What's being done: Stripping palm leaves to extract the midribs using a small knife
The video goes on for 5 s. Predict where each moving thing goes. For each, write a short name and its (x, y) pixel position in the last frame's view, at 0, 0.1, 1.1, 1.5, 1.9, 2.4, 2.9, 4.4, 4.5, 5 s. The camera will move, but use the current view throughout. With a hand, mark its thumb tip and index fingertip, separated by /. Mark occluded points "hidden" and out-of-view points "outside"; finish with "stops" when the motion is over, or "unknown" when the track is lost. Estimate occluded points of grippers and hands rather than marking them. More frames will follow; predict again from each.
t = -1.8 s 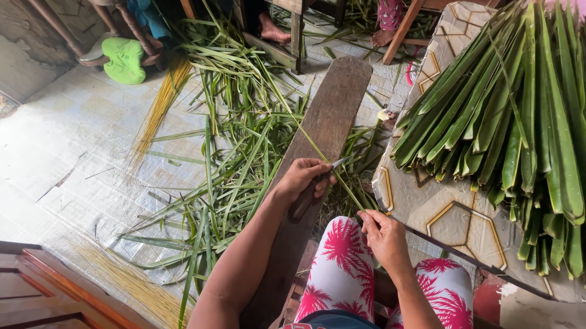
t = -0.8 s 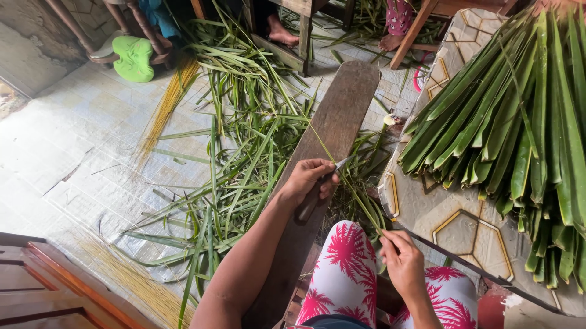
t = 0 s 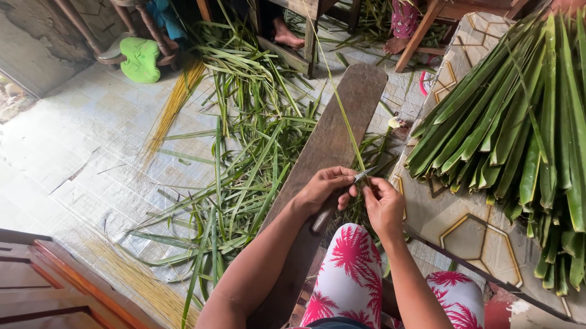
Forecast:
thin palm leaf midrib: (341, 105) (325, 111) (310, 129) (319, 119) (329, 108) (337, 105) stops
right hand: (365, 190)/(364, 183) (363, 189)/(357, 185) (363, 193)/(363, 182) (360, 184)/(361, 180) (358, 187)/(356, 187) (360, 189)/(355, 189) (361, 190)/(354, 191) stops

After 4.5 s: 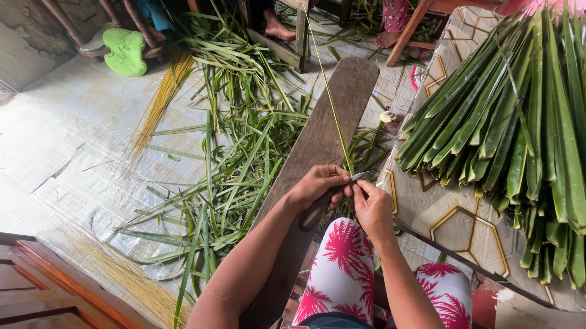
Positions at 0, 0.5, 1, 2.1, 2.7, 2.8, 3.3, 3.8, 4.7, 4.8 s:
right hand: (356, 188)/(351, 189) (357, 189)/(351, 191) (357, 188)/(351, 191) (360, 187)/(356, 189) (360, 184)/(356, 184) (359, 185)/(357, 184) (361, 186)/(357, 186) (361, 185)/(358, 185) (368, 182)/(363, 184) (366, 183)/(361, 184)

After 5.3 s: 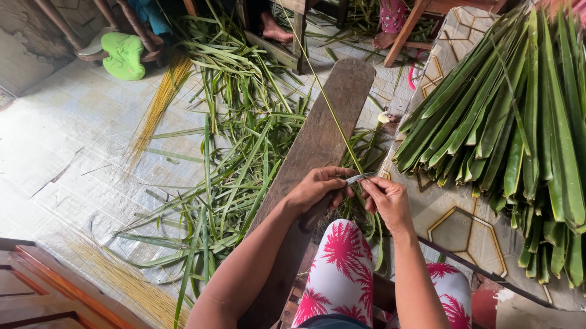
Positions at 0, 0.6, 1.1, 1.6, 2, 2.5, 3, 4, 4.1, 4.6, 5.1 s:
small wooden-handled knife: (333, 192) (334, 191) (335, 191) (333, 191) (332, 193) (331, 193) (325, 190) (303, 174) (302, 174) (296, 166) (332, 189)
thin palm leaf midrib: (329, 105) (327, 105) (320, 110) (328, 104) (328, 102) (322, 109) (321, 125) (318, 159) (319, 159) (334, 143) (329, 111)
left hand: (341, 183)/(350, 173) (341, 182)/(351, 171) (344, 181)/(351, 173) (344, 177)/(348, 171) (343, 178)/(347, 172) (341, 177)/(346, 171) (334, 172)/(338, 166) (301, 152)/(305, 145) (301, 152)/(305, 145) (289, 148)/(291, 140) (339, 179)/(346, 168)
right hand: (365, 182)/(362, 181) (364, 183)/(362, 179) (358, 184)/(353, 183) (359, 184)/(357, 179) (356, 187)/(351, 186) (359, 192)/(356, 190) (364, 209)/(360, 208) (380, 232)/(378, 227) (382, 234)/(380, 229) (408, 233)/(408, 226) (374, 195)/(371, 187)

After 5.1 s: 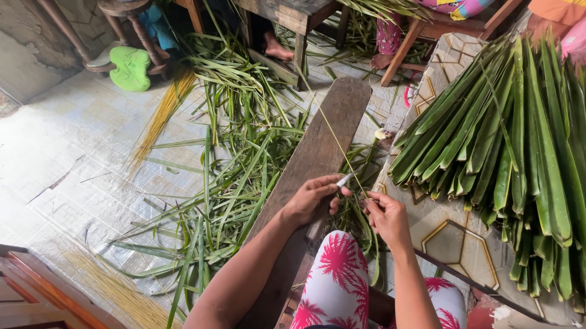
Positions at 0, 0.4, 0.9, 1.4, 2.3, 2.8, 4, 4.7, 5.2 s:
small wooden-handled knife: (328, 196) (316, 198) (317, 191) (334, 205) (340, 210) stops
thin palm leaf midrib: (326, 121) (322, 119) (350, 108) (325, 135) (331, 125) stops
left hand: (334, 186)/(341, 176) (328, 184)/(331, 184) (318, 172)/(326, 175) (342, 190)/(346, 180) (347, 195)/(352, 182) stops
right hand: (368, 201)/(365, 194) (371, 199)/(367, 192) (379, 192)/(373, 186) (362, 202)/(358, 198) (365, 191)/(362, 201) (362, 195)/(357, 201) stops

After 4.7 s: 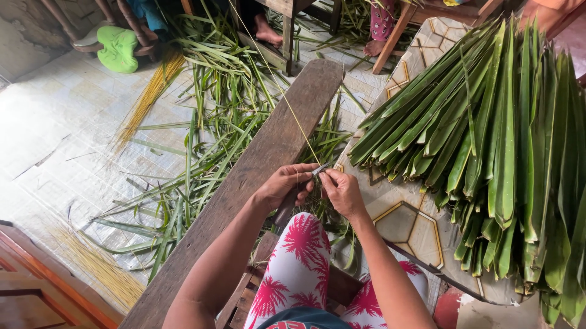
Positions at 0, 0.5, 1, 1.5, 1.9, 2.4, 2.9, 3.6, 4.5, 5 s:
small wooden-handled knife: (299, 189) (298, 190) (292, 186) (278, 177) (232, 163) (258, 169) (287, 190) (257, 167) (258, 172) (279, 183)
thin palm leaf midrib: (289, 105) (290, 105) (287, 109) (274, 113) (245, 130) (273, 119) (275, 115) (260, 125) (265, 121) (266, 121)
left hand: (308, 174)/(315, 165) (308, 174)/(316, 165) (304, 169)/(310, 161) (289, 156)/(293, 150) (234, 132)/(237, 124) (265, 144)/(270, 133) (300, 172)/(305, 166) (265, 146)/(270, 137) (265, 147)/(271, 139) (292, 168)/(298, 162)
right hand: (321, 175)/(318, 187) (321, 176)/(318, 184) (319, 178)/(314, 176) (316, 182)/(310, 177) (312, 191)/(304, 185) (315, 186)/(310, 180) stops

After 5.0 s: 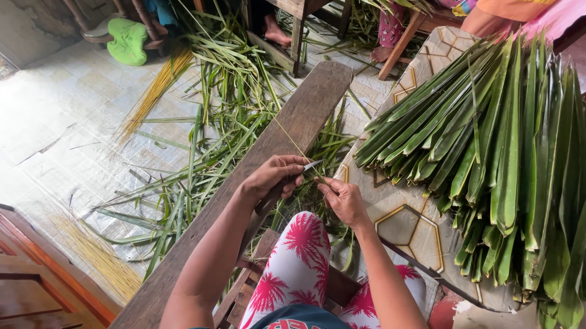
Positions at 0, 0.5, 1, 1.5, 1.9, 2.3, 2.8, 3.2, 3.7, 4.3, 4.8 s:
small wooden-handled knife: (286, 182) (288, 186) (295, 191) (295, 187) (295, 187) (296, 187) (287, 179) (261, 158) (287, 179) (295, 189) (296, 187)
thin palm leaf midrib: (276, 120) (275, 121) (278, 118) (277, 118) (276, 117) (277, 118) (278, 117) (265, 129) (284, 113) stops
left hand: (300, 167)/(305, 162) (303, 169)/(308, 165) (310, 177)/(314, 174) (307, 173)/(310, 170) (307, 174)/(310, 170) (308, 174)/(311, 172) (299, 163)/(303, 159) (259, 134)/(262, 129) (298, 161)/(303, 152) (309, 173)/(314, 169) (309, 173)/(314, 170)

